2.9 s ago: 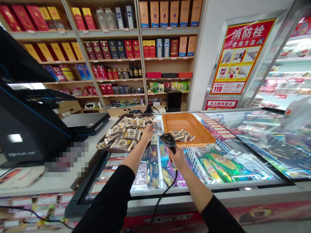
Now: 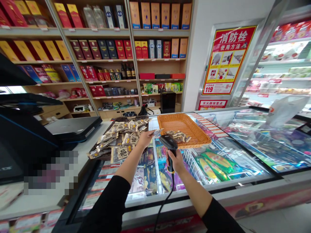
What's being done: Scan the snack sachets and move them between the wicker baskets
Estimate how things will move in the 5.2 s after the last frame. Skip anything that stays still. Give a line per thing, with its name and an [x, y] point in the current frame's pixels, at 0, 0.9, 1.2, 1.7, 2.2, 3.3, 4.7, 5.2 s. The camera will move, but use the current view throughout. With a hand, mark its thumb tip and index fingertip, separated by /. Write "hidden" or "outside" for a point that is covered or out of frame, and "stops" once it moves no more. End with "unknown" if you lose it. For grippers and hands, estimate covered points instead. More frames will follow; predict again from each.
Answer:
black handheld barcode scanner: [169, 144] [183, 140] [163, 147] [164, 147] [167, 143] [191, 141] [169, 144] [170, 144]
gold and white snack sachet: hidden hidden [136, 152] [140, 132] [148, 129] [172, 133] hidden hidden
left hand: [153, 136]/[156, 133] [152, 136]/[153, 133] [137, 159]/[138, 149] [139, 133]/[139, 134] [151, 131]/[149, 130] [164, 139]/[168, 142] [147, 133]/[151, 130] [153, 134]/[155, 131]
right hand: [168, 149]/[168, 153] [180, 144]/[178, 144] [163, 153]/[161, 153] [164, 154]/[163, 153] [164, 151]/[165, 154] [189, 141]/[186, 142] [167, 151]/[166, 157] [168, 150]/[166, 153]

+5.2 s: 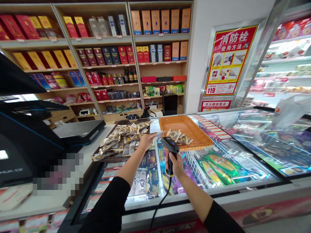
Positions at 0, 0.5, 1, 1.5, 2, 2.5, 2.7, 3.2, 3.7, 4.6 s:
black handheld barcode scanner: [171, 146] [191, 143] [186, 143] [178, 145] [178, 145] [169, 144] [167, 146] [165, 148] [179, 142] [165, 142]
gold and white snack sachet: [157, 136] [169, 130] [174, 137] hidden hidden hidden hidden hidden hidden hidden
gold and white snack sachet: hidden hidden hidden hidden [137, 136] [150, 132] [152, 134] [152, 134] [159, 132] hidden
left hand: [154, 137]/[157, 134] [158, 133]/[166, 132] [152, 135]/[157, 135] [146, 142]/[142, 137] [143, 140]/[140, 131] [150, 128]/[150, 125] [153, 131]/[152, 128] [153, 132]/[152, 128] [157, 132]/[159, 130] unknown
right hand: [169, 152]/[167, 156] [187, 146]/[183, 146] [182, 146]/[180, 149] [174, 151]/[172, 157] [174, 151]/[171, 158] [167, 153]/[169, 157] [165, 154]/[167, 157] [164, 155]/[166, 158] [176, 147]/[175, 151] [163, 147]/[163, 150]

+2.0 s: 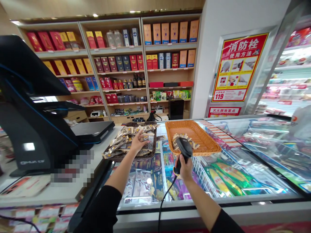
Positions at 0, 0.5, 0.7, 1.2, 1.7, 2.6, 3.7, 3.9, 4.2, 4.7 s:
black handheld barcode scanner: [184, 148] [176, 147] [173, 149] [171, 150] [186, 146] [171, 144] [172, 144] [172, 145] [170, 145] [182, 139]
gold and white snack sachet: [144, 137] [157, 134] [158, 136] [159, 136] [166, 135] hidden hidden hidden hidden hidden
left hand: [150, 141]/[147, 133] [157, 130]/[157, 128] [159, 134]/[159, 131] [159, 134]/[158, 131] [164, 135]/[166, 133] unknown
right hand: [180, 154]/[177, 161] [173, 155]/[175, 160] [171, 156]/[172, 160] [170, 157]/[172, 161] [182, 150]/[182, 154] [169, 149]/[169, 153] [171, 150]/[172, 154] [170, 150]/[172, 155] [170, 151]/[171, 155] [180, 143]/[179, 147]

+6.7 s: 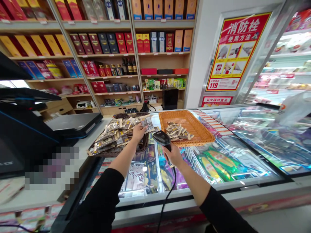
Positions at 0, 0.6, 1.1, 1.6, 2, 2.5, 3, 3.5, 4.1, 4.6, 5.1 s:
black handheld barcode scanner: [163, 139] [163, 139] [188, 130] [186, 130] [163, 138] [165, 138] [164, 139] [164, 140] [190, 131] [175, 133] [167, 138]
gold and white snack sachet: [148, 125] [148, 125] [169, 120] hidden hidden hidden hidden hidden hidden hidden hidden
gold and white snack sachet: hidden hidden hidden hidden [127, 127] [136, 116] [150, 126] [150, 126] [174, 127] hidden hidden
left hand: [150, 126]/[148, 124] [151, 126]/[149, 124] [160, 124]/[163, 118] [164, 127]/[166, 122] [129, 130]/[127, 123] [134, 118]/[136, 118] [145, 123]/[146, 127] [146, 124]/[147, 126] [175, 131]/[175, 125] [146, 126]/[149, 120] [125, 126]/[126, 122]
right hand: [162, 146]/[164, 150] [161, 147]/[164, 150] [184, 133]/[182, 133] [183, 133]/[180, 135] [161, 144]/[162, 148] [163, 145]/[164, 149] [163, 147]/[164, 148] [163, 147]/[164, 149] [189, 133]/[185, 134] [174, 138]/[172, 139] [165, 143]/[164, 145]

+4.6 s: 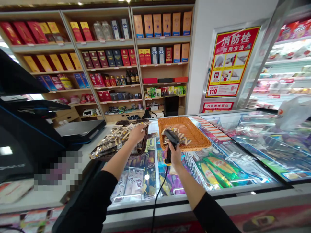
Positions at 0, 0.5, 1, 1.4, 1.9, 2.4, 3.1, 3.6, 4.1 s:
black handheld barcode scanner: [172, 138] [163, 143] [162, 144] [160, 145] [164, 141] [189, 137] [160, 141] [159, 142] [158, 144]
gold and white snack sachet: hidden [127, 130] [148, 131] [148, 132] [148, 131] [171, 133] hidden hidden hidden
gold and white snack sachet: hidden hidden hidden hidden hidden hidden [135, 134] [145, 131] [145, 130]
left hand: [145, 132]/[147, 126] [125, 132]/[126, 129] [146, 130]/[146, 130] [146, 131]/[146, 130] [146, 130]/[146, 129] [167, 141]/[173, 136] [135, 137]/[133, 132] [146, 130]/[144, 130] [147, 132]/[146, 132]
right hand: [170, 143]/[169, 144] [162, 148]/[161, 150] [160, 150]/[162, 154] [158, 153]/[159, 153] [163, 148]/[164, 150] [186, 138]/[185, 140] [157, 147]/[158, 150] [157, 148]/[160, 152] [157, 150]/[159, 153]

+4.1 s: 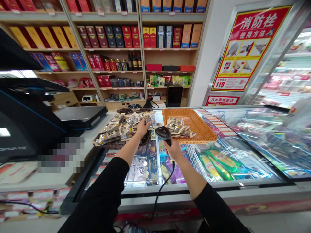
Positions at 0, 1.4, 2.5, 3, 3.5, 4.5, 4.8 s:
black handheld barcode scanner: [164, 135] [196, 129] [187, 127] [176, 128] [166, 133] [195, 128] [190, 128]
gold and white snack sachet: [150, 119] [183, 125] [176, 129] hidden hidden hidden hidden
gold and white snack sachet: hidden hidden [160, 138] [158, 118] [154, 119] [178, 126] [178, 126]
left hand: [151, 122]/[150, 121] [176, 125]/[179, 120] [164, 137]/[160, 131] [158, 122]/[156, 121] [152, 117]/[151, 117] [172, 130]/[179, 127] [163, 126]/[167, 123]
right hand: [162, 141]/[163, 144] [193, 130]/[190, 130] [183, 129]/[180, 130] [172, 134]/[171, 136] [164, 140]/[164, 140] [191, 129]/[187, 131] [185, 130]/[182, 132]

